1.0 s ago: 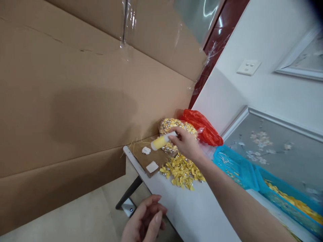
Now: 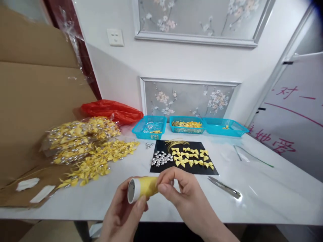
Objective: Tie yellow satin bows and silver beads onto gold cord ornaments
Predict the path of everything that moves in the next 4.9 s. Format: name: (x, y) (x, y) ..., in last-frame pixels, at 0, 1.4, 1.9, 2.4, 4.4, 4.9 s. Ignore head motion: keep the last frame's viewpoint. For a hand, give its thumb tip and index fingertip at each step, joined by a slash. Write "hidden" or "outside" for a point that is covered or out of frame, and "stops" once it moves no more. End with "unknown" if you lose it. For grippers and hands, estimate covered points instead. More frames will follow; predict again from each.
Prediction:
yellow thread spool with white cone: (145, 187) (118, 195) (106, 194) (128, 191) hidden hidden
left hand: (144, 193)/(137, 180) (108, 193)/(113, 181) (95, 193)/(100, 181) (117, 190)/(121, 177) unknown

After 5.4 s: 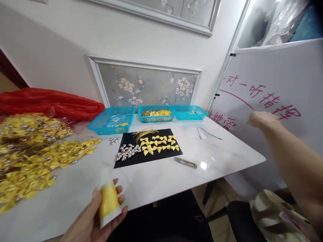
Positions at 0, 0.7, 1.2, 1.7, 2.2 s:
yellow thread spool with white cone: (108, 198) (98, 208) (107, 206) (108, 205) (109, 204)
metal thread snips: (186, 163) (178, 157) (161, 176) (131, 209) (135, 201)
left hand: (107, 192)/(112, 182) (106, 188)/(113, 190) (97, 203)/(109, 191) unknown

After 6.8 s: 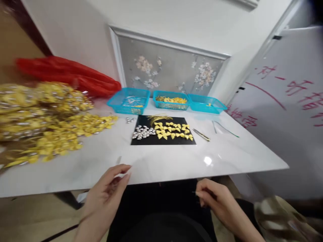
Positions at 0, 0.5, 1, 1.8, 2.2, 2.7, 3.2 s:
length of fine yellow thread: (194, 193) (130, 173) (135, 168) (138, 168) (143, 173) (140, 173) (136, 175)
left hand: (129, 176)/(129, 170) (122, 176)/(126, 176) (131, 166)/(130, 174) (137, 176)/(136, 163) (144, 175)/(143, 187) (137, 173)/(137, 186) (136, 175)/(134, 191)
right hand: (196, 188)/(200, 199) (138, 171)/(135, 177) (141, 168)/(140, 171) (141, 164)/(141, 168) (145, 162)/(145, 165) (152, 165)/(144, 176) (145, 170)/(140, 181)

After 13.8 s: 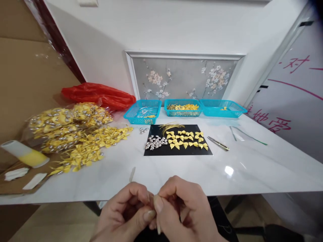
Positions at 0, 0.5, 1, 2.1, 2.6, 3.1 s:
left hand: (156, 206)/(148, 208) (155, 206)/(149, 208) (156, 209)/(150, 212) (151, 205)/(148, 195) (142, 195)/(143, 204) (155, 199)/(150, 203)
right hand: (153, 199)/(155, 211) (154, 199)/(158, 213) (152, 198)/(158, 213) (154, 199)/(158, 216) (151, 207)/(154, 222) (155, 192)/(157, 210)

